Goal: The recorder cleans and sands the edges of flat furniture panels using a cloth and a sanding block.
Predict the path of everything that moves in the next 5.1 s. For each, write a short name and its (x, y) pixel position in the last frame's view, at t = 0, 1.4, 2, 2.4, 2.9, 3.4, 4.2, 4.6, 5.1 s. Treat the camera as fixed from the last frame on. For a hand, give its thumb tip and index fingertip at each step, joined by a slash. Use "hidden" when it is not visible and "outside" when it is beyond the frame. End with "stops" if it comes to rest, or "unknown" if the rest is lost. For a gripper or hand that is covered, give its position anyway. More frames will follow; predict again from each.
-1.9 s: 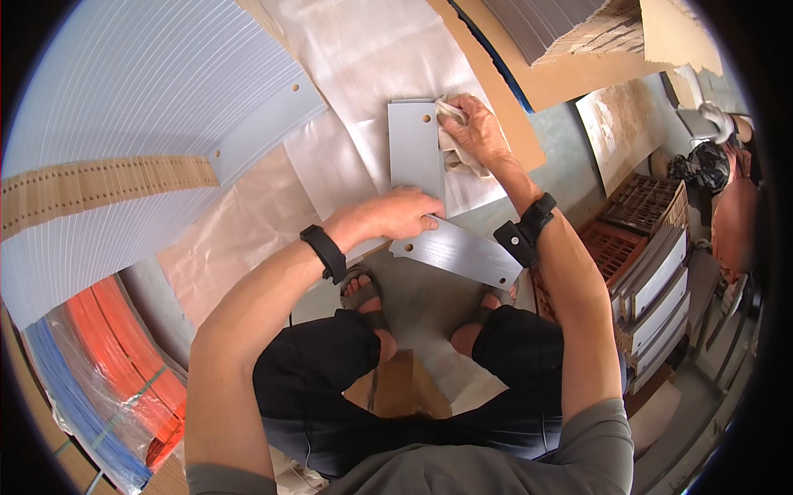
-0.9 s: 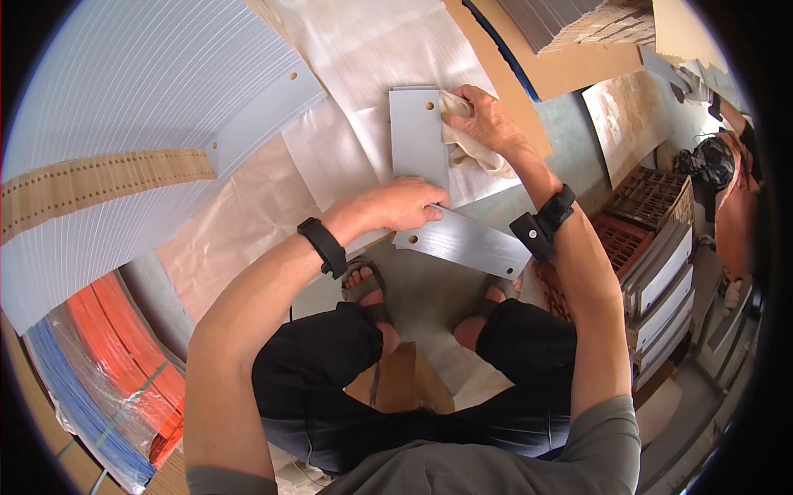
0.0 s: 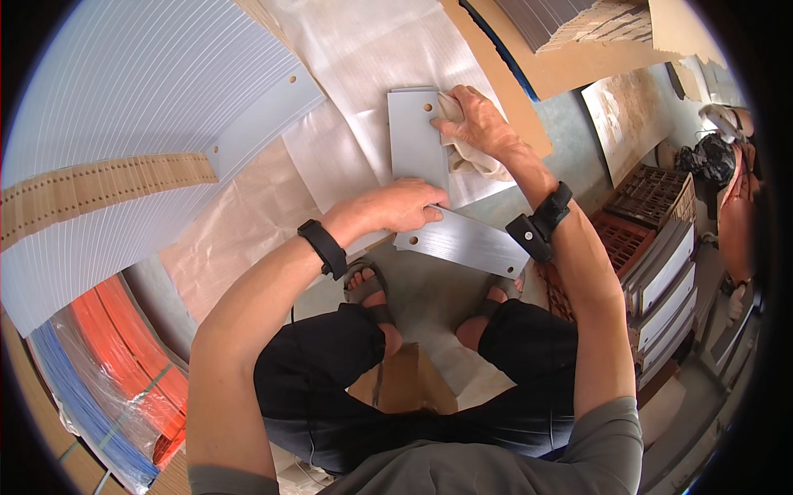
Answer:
gray panel with two holes: (462, 243) (460, 235) (466, 235) (476, 214) (526, 358) (581, 440) (604, 481) (622, 417) (622, 373)
off-white cloth: (461, 139) (426, 103) (458, 101) (616, 154) (595, 321) (620, 434) (539, 442) (600, 467) (606, 386)
left hand: (438, 219)/(441, 211) (440, 215)/(443, 207) (440, 214)/(443, 204) (442, 197)/(442, 190) (482, 363)/(494, 341) (476, 469)/(496, 438) outside/(656, 462) (614, 464)/(679, 376) (642, 375)/(658, 338)
right hand: (437, 125)/(450, 99) (431, 108)/(422, 91) (459, 91)/(452, 83) (620, 136)/(615, 117) (616, 304)/(622, 280) (650, 443)/(652, 413) (537, 449)/(549, 422) (576, 459)/(618, 472) (609, 393)/(622, 377)

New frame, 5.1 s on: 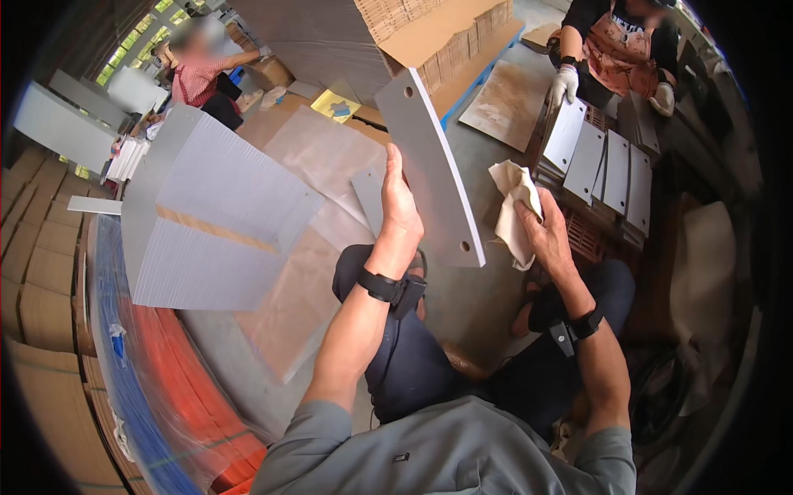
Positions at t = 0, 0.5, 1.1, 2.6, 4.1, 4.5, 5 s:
gray panel with two holes: (432, 167) (455, 244) (474, 227) (427, 233) (336, 203) (319, 190) (331, 193)
off-white cloth: (514, 210) (467, 156) (499, 147) (457, 250) (366, 139) stops
left hand: (385, 147)/(430, 144) (464, 207)/(489, 228) (452, 186)/(500, 202) (425, 215)/(429, 201) (331, 198)/(335, 199) (315, 187)/(317, 188) (327, 190)/(329, 190)
right hand: (521, 211)/(523, 197) (467, 167)/(471, 138) (491, 147)/(499, 130) (441, 236)/(452, 231) (358, 120)/(361, 109) (349, 112)/(347, 114) (356, 123)/(349, 121)

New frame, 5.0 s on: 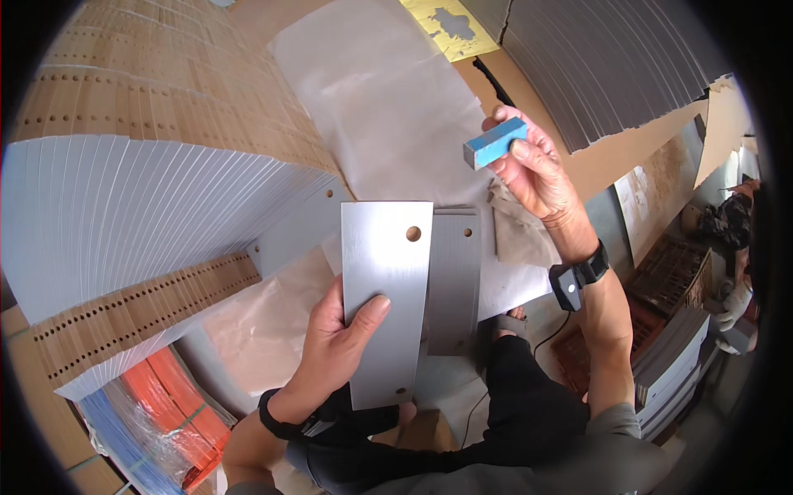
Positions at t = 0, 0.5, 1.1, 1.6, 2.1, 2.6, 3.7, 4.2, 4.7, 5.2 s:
gray panel with two holes: (385, 303) (410, 319) (419, 320) (422, 318) (425, 316) (429, 313) (401, 290) (437, 278) (452, 302) (452, 302)
off-white cloth: (520, 231) (520, 231) (520, 231) (520, 231) (520, 231) (520, 231) (520, 231) (536, 226) (570, 358) hidden
blue sanding block: (496, 142) (471, 186) (465, 202) (466, 197) (486, 167) (447, 173) hidden hidden hidden hidden
left hand: (381, 301)/(379, 274) (412, 317)/(410, 293) (420, 320)/(423, 300) (423, 317)/(426, 298) (429, 314)/(429, 295) (433, 312)/(433, 294) (401, 263)/(401, 255) (432, 279)/(417, 262) (450, 321)/(437, 266) outside
right hand: (517, 143)/(495, 114) (478, 204)/(467, 168) (466, 220)/(451, 198) (467, 214)/(453, 188) (487, 190)/(482, 163) (463, 191)/(459, 168) (501, 136)/(504, 117) (530, 257)/(545, 214) (585, 289)/(587, 276) outside

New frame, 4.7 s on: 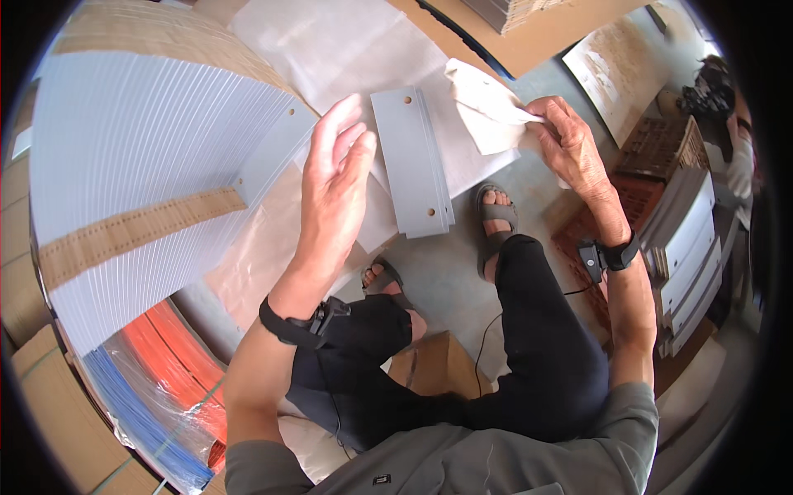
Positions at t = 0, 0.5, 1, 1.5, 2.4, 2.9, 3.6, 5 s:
gray panel with two holes: (688, 223) (688, 223) (688, 223) (688, 223) (673, 381) (665, 392) (651, 418) (666, 417)
off-white cloth: (486, 109) hidden outside (641, 471) hidden (691, 445) hidden hidden
left hand: (373, 136)/(356, 103) (576, 408)/(599, 383) (571, 434)/(591, 405) (660, 213)/(638, 196) (628, 358)/(634, 328) (582, 378)/(593, 348) (600, 397)/(615, 351) (635, 368)/(659, 346)
right hand: (540, 127)/(535, 112) (602, 460)/(632, 427) (554, 474)/(599, 450) (614, 379)/(630, 359) (680, 345)/(701, 344) (708, 352)/(710, 325) (653, 404)/(672, 356) (604, 433)/(631, 438)

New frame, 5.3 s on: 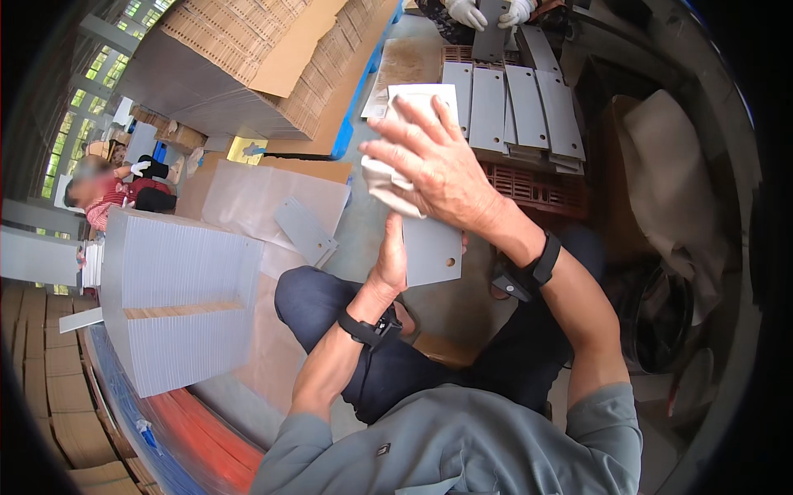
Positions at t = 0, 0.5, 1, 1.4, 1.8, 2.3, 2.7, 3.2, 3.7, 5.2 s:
gray panel with two holes: (429, 204) (402, 184) (410, 216) (427, 206) (410, 222) (354, 197) (340, 198) (308, 215) (285, 275) (237, 232)
off-white cloth: (389, 182) (509, 96) (408, 136) (441, 108) (490, 84) (391, 257) (418, 209) (359, 286) (320, 317) (281, 176)
left hand: (381, 201)/(436, 196) (383, 198)/(411, 192) (413, 217)/(433, 249) (386, 203)/(449, 217) (361, 217)/(433, 225) (321, 198)/(376, 180) (305, 203)/(367, 183) (287, 213)/(336, 188) (271, 277)/(311, 247) (253, 247)/(255, 251)
right hand: (388, 184)/(376, 145) (501, 94)/(501, 82) (397, 155)/(393, 113) (430, 106)/(442, 80) (481, 77)/(492, 53) (405, 267)/(384, 255) (424, 211)/(410, 186) (374, 290)/(350, 283) (332, 311)/(303, 302) (281, 155)/(282, 143)

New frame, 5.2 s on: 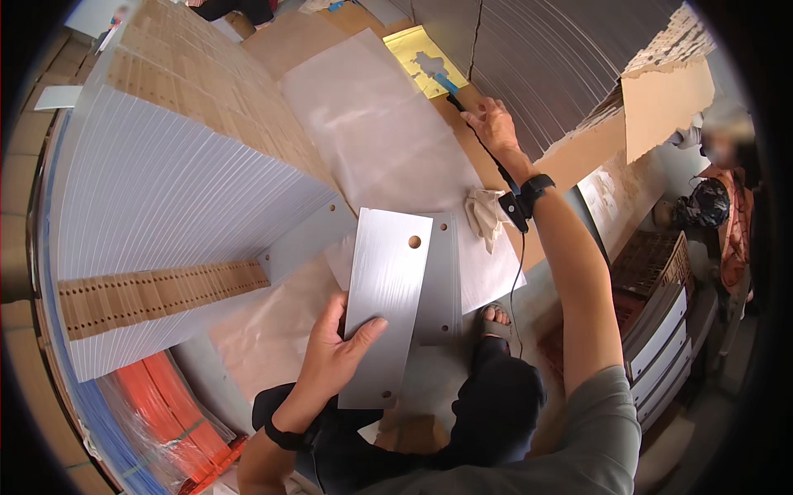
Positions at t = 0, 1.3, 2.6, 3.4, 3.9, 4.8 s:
gray panel with two holes: (385, 307) (417, 300) (429, 309) stops
blue sanding block: (446, 83) (509, 171) (473, 212) (479, 213) (480, 210) (493, 214)
left hand: (381, 322)/(369, 308) (409, 320)/(396, 302) (425, 329)/(411, 312) unknown
right hand: (462, 118)/(474, 105) (508, 183)/(499, 162) (471, 234)/(464, 209) (471, 229)/(466, 209) (472, 229)/(469, 209) (501, 224)/(496, 195)

